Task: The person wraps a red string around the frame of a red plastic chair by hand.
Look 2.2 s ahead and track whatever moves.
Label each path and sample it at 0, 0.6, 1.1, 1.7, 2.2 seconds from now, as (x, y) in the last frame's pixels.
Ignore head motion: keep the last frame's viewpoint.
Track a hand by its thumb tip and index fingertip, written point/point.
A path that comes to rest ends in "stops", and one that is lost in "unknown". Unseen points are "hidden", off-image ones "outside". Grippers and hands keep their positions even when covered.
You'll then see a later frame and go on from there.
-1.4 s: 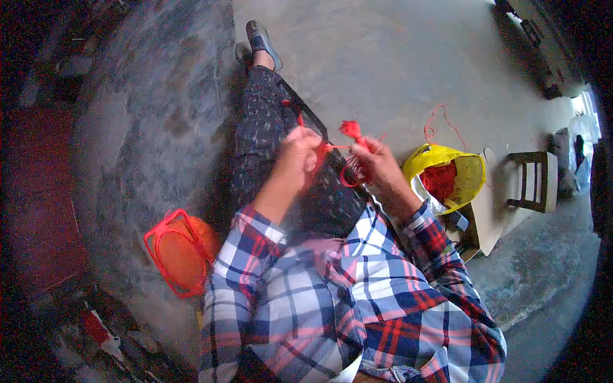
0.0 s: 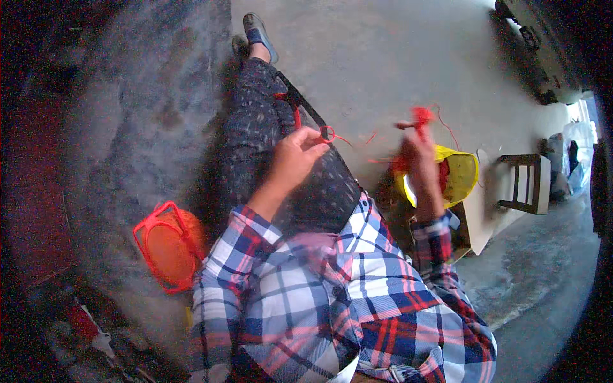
bundle of red string: (421, 120) (352, 148) (307, 127) (428, 160) (321, 109)
left hand: (326, 147)/(320, 140) (325, 132)/(325, 118) (297, 108)/(303, 116) (300, 107)/(311, 127) (332, 123)/(327, 117)
right hand: (410, 134)/(403, 126) (361, 169)/(351, 150) (324, 137)/(321, 114) (435, 164)/(427, 164) (338, 141)/(337, 130)

